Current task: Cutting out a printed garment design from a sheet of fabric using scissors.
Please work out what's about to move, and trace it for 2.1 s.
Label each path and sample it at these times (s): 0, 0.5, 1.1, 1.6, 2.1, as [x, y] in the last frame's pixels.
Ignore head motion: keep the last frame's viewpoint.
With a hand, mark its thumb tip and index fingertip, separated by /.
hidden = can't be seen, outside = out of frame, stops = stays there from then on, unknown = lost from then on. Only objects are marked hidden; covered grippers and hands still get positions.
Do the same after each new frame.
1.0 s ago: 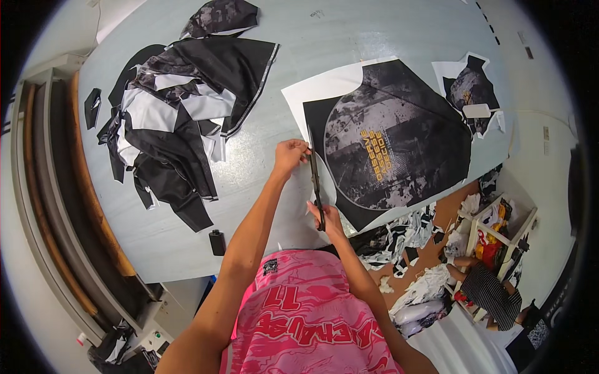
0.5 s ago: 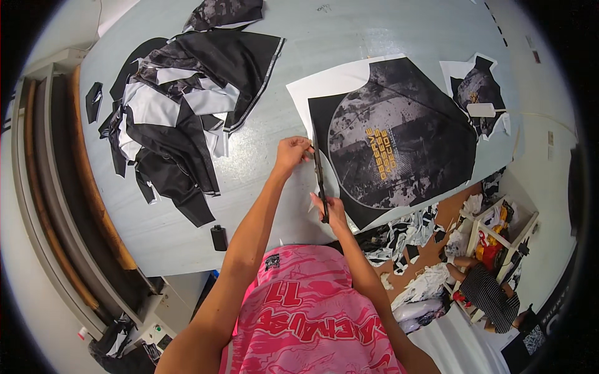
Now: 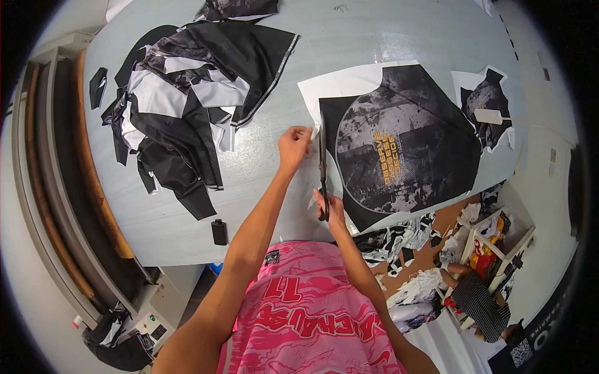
left hand: [310, 130]/[309, 132] [315, 122]/[317, 124] [313, 123]/[311, 115] stops

